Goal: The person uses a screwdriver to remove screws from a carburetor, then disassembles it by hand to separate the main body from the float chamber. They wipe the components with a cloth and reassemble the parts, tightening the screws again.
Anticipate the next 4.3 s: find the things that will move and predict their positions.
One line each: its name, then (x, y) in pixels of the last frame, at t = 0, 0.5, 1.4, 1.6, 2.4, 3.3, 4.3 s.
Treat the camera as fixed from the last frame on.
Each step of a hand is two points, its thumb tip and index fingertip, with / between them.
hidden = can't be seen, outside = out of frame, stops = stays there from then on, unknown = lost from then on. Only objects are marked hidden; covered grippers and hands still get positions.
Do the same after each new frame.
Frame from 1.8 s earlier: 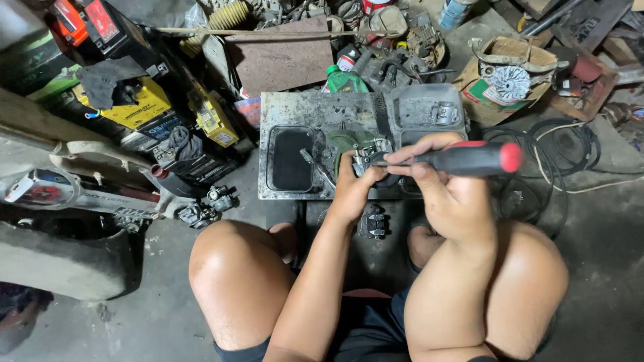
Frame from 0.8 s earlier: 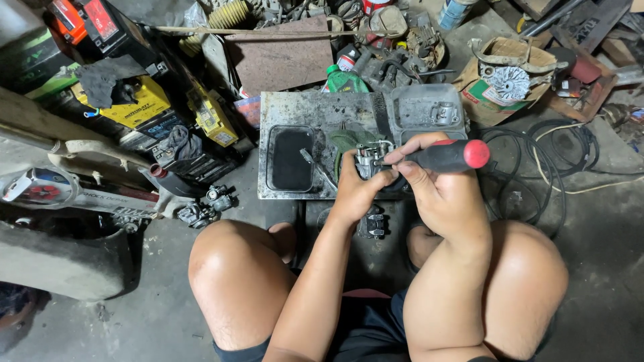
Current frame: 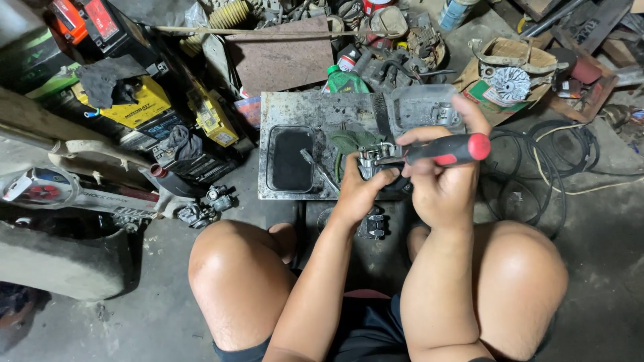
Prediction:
red and black screwdriver: (435, 153) (438, 163) (436, 166) (428, 169) (439, 164) (432, 165) (421, 156)
metal carburetor body: (379, 164) (380, 165) (385, 170) (384, 170) (383, 169) (376, 167) (366, 162)
left hand: (402, 171)/(366, 153) (405, 173)/(371, 154) (403, 183)/(380, 163) (402, 181)/(379, 164) (402, 181)/(373, 160) (395, 179)/(366, 160) (387, 171)/(354, 156)
right hand: (419, 155)/(454, 102) (432, 158)/(474, 145) (483, 174)/(454, 151) (435, 179)/(450, 157) (471, 163)/(470, 150) (480, 167)/(457, 162) (458, 159)/(448, 143)

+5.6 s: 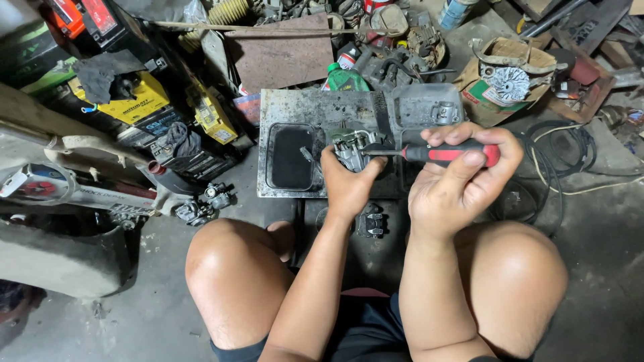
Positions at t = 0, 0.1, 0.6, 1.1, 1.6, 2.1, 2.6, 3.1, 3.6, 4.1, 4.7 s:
red and black screwdriver: (433, 154) (433, 153) (429, 142) (427, 142) (426, 140) (424, 134) (482, 127) (383, 145) (359, 136) stops
metal carburetor body: (355, 151) (354, 150) (348, 150) (345, 150) (343, 149) (335, 143) (335, 146) (333, 143) (327, 141) stops
left hand: (385, 161)/(340, 146) (382, 162)/(336, 146) (377, 160)/(330, 148) (374, 160)/(326, 149) (369, 160)/(324, 149) (364, 152)/(320, 142) (354, 150)/(313, 147) (344, 145)/(314, 140) (335, 143)/(308, 138) (329, 143)/(304, 138) (330, 145)/(306, 140)
right hand: (479, 154)/(486, 136) (486, 152)/(491, 134) (479, 145)/(483, 108) (469, 134)/(474, 122) (451, 134)/(462, 113) (406, 134)/(419, 121) (460, 121)/(479, 113) (380, 164)/(392, 143) (361, 149)/(366, 140) (356, 153)/(367, 145) (383, 162)/(390, 147)

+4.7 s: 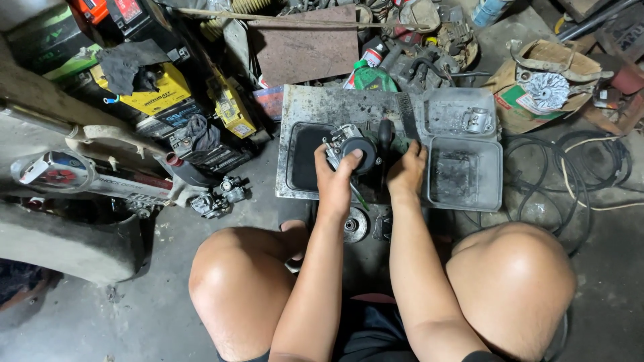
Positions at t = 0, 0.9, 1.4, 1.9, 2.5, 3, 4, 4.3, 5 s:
metal carburetor body: (350, 150) (348, 148) (350, 150) (352, 151) (368, 163) (378, 171) (383, 184) (382, 185) (381, 178)
flat dark metal file: (409, 121) (403, 120) (405, 116) (410, 110) (414, 98) (401, 164) (417, 170) (428, 169) (435, 155)
left hand: (357, 153)/(330, 144) (357, 149)/(329, 144) (357, 152)/(328, 147) (361, 152)/(331, 148) (384, 161)/(350, 146) (395, 167)/(356, 141) (396, 184)/(372, 153) (395, 193)/(378, 154) (392, 187)/(373, 150)
right hand: (403, 166)/(412, 150) (397, 161)/(403, 155) (395, 154)/(403, 149) (402, 140)/(414, 136) (440, 127)/(409, 133) (401, 148)/(412, 155) (411, 160)/(428, 152) (421, 160)/(439, 152) (431, 149)/(449, 146)

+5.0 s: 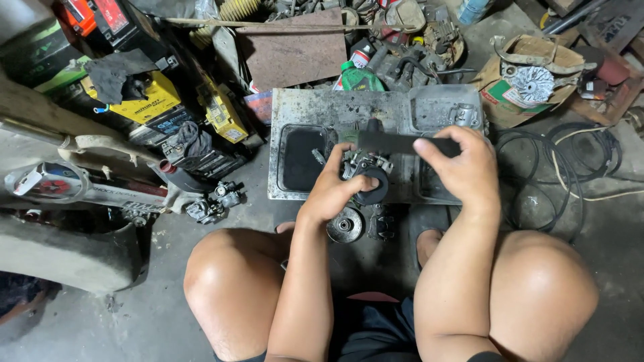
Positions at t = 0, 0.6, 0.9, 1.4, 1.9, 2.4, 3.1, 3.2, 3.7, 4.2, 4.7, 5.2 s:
red and black screwdriver: (373, 126) (373, 126) (373, 126) (373, 126) (374, 140) (360, 135) (338, 128) stops
metal carburetor body: (368, 175) (363, 166) (349, 166) (325, 151) (319, 151) (311, 148) (301, 149) (301, 148) (307, 148) (322, 145) (349, 152) (349, 144)
flat dark metal file: (406, 145) (390, 126) stops
green cloth: (348, 136) (348, 136) (348, 136) (348, 136) (348, 136) (348, 136) (348, 136) (348, 136) (358, 145) (385, 127) hidden (483, 159)
left hand: (378, 183)/(360, 147) (356, 172)/(356, 136) (319, 160)/(356, 131) (290, 149)/(329, 134) (279, 144)/(319, 129) (266, 147)/(308, 133) (258, 146)/(300, 131) (259, 148)/(301, 133) (264, 147)/(305, 132) (295, 145)/(320, 138) (349, 154)/(330, 132) (347, 149)/(318, 128)
right hand: (416, 144)/(435, 141) (389, 142)/(402, 153) (385, 151)/(402, 150) (380, 157)/(399, 143) (369, 169)/(374, 173) (342, 173)/(349, 167) (355, 167)/(370, 164) (362, 168)/(381, 157) (381, 147)/(385, 146) (437, 119)/(436, 115) (427, 134)/(431, 130) (378, 161)/(392, 136)

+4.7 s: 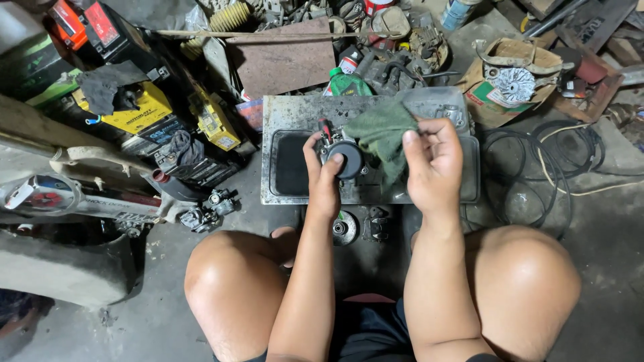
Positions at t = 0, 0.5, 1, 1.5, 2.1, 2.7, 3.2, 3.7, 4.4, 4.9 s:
metal carburetor body: (339, 155) (338, 147) (341, 144) (345, 142) (358, 157) (361, 156) (360, 152) (338, 148) (333, 154) (334, 157)
green cloth: (382, 136) (371, 135) (382, 148) (386, 148) (395, 158) (399, 149) (404, 149) (392, 126) (385, 140) (399, 162)
left hand: (338, 157)/(320, 136) (336, 151)/(308, 132) (342, 152)/(310, 134) (354, 153)/(316, 123) (394, 186)/(345, 127) (400, 186)/(345, 127) (384, 168)/(335, 126) (291, 159)/(332, 126) (272, 155)/(360, 151) (278, 156)/(361, 154)
right hand: (412, 134)/(416, 131) (367, 163)/(379, 138) (371, 151)/(385, 141) (369, 165)/(369, 145) (379, 165)/(376, 148) (382, 157)/(385, 144) (408, 130)/(411, 119) (404, 124)/(412, 116) (379, 148)/(397, 111) (381, 150)/(382, 145)

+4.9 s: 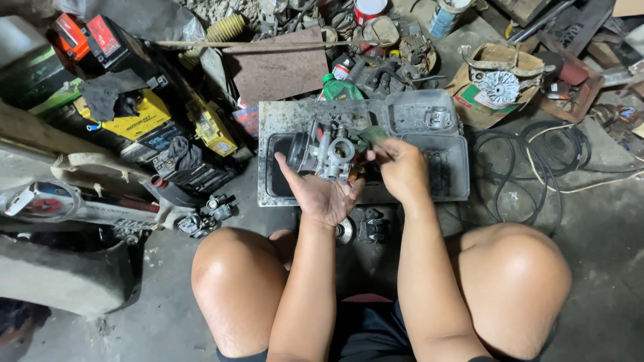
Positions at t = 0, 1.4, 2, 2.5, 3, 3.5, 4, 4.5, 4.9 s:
metal carburetor body: (325, 154) (352, 166) (384, 171) (381, 141) (383, 148) (358, 142) (341, 143) (345, 145) (361, 155)
left hand: (271, 154)/(350, 151) (312, 147)/(376, 164) (350, 151)/(351, 145) (397, 193)/(340, 127) (398, 186)/(348, 120) (390, 170)/(330, 131) (372, 156)/(318, 125) (368, 161)/(329, 127) (379, 176)/(349, 132)
right hand: (371, 149)/(372, 145) (347, 179)/(355, 152) (381, 151)/(395, 144) (395, 113)/(410, 120) (408, 106)/(401, 132) (383, 124)/(379, 138) (367, 143)/(368, 152) (384, 133)/(385, 141) (445, 111)/(447, 106)

